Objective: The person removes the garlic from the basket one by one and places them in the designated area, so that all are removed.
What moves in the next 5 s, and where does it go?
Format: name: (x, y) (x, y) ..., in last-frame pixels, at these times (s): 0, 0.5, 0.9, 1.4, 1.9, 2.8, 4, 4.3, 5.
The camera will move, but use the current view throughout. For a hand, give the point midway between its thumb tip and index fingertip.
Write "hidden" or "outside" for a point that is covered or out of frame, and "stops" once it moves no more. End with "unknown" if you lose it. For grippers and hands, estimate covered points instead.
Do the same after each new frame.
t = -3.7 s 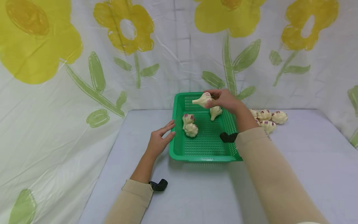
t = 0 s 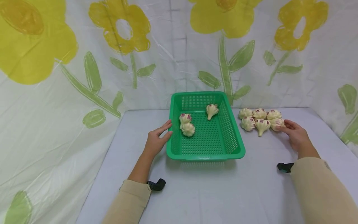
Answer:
white garlic bulb with purple marks: (211, 111) (211, 111) (211, 111) (211, 111) (211, 111) (211, 111) (203, 115) stops
right hand: (278, 123) (278, 122) (280, 122) (276, 114) (248, 113) (204, 99) (201, 113) stops

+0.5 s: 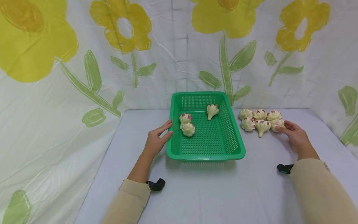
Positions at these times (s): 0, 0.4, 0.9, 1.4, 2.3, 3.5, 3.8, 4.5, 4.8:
white garlic bulb with purple marks: (212, 111) (212, 111) (212, 111) (212, 111) (212, 111) (203, 115) stops
right hand: (278, 123) (280, 123) (276, 115) (249, 114) (205, 99) (201, 113) stops

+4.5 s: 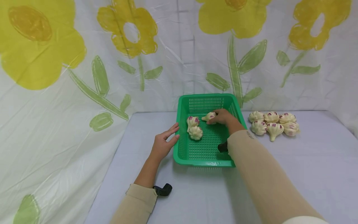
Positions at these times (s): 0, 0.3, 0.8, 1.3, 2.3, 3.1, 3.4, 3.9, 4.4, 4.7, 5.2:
white garlic bulb with purple marks: (211, 117) (210, 117) (209, 114) (206, 111) (199, 107) (238, 107) (260, 112) (277, 117) (276, 124) (274, 128) (269, 135)
right hand: (208, 117) (208, 115) (206, 112) (203, 109) (196, 104) (235, 103) (258, 108) (276, 114) (274, 120) (270, 125) (265, 134)

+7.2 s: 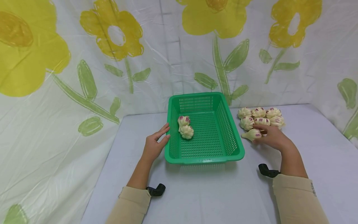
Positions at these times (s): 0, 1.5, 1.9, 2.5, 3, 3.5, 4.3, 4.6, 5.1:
right hand: (249, 134) (246, 126) (230, 111) (193, 105) (176, 107) (179, 115) (180, 120) stops

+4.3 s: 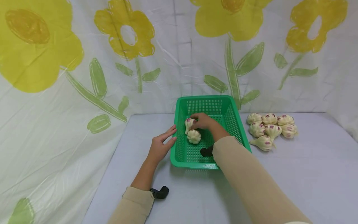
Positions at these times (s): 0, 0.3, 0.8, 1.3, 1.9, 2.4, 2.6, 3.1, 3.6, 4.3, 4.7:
white garlic bulb with purple marks: (190, 124) (190, 124) (189, 122) (192, 117) (191, 117) (190, 113) (190, 110) (190, 106) (189, 102) (214, 93) (242, 88)
right hand: (187, 122) (187, 122) (186, 120) (189, 115) (188, 115) (186, 111) (186, 109) (187, 104) (187, 99) (211, 91) (238, 86)

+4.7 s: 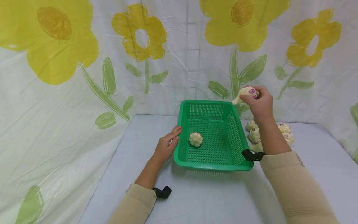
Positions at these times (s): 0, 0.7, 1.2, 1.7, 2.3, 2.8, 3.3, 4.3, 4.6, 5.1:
white garlic bulb with purple marks: (247, 94) (288, 119) (292, 133) (286, 138) (284, 147) (282, 151) (278, 150) stops
right hand: (243, 92) (284, 115) (288, 130) (280, 135) (280, 144) (278, 147) (277, 147) stops

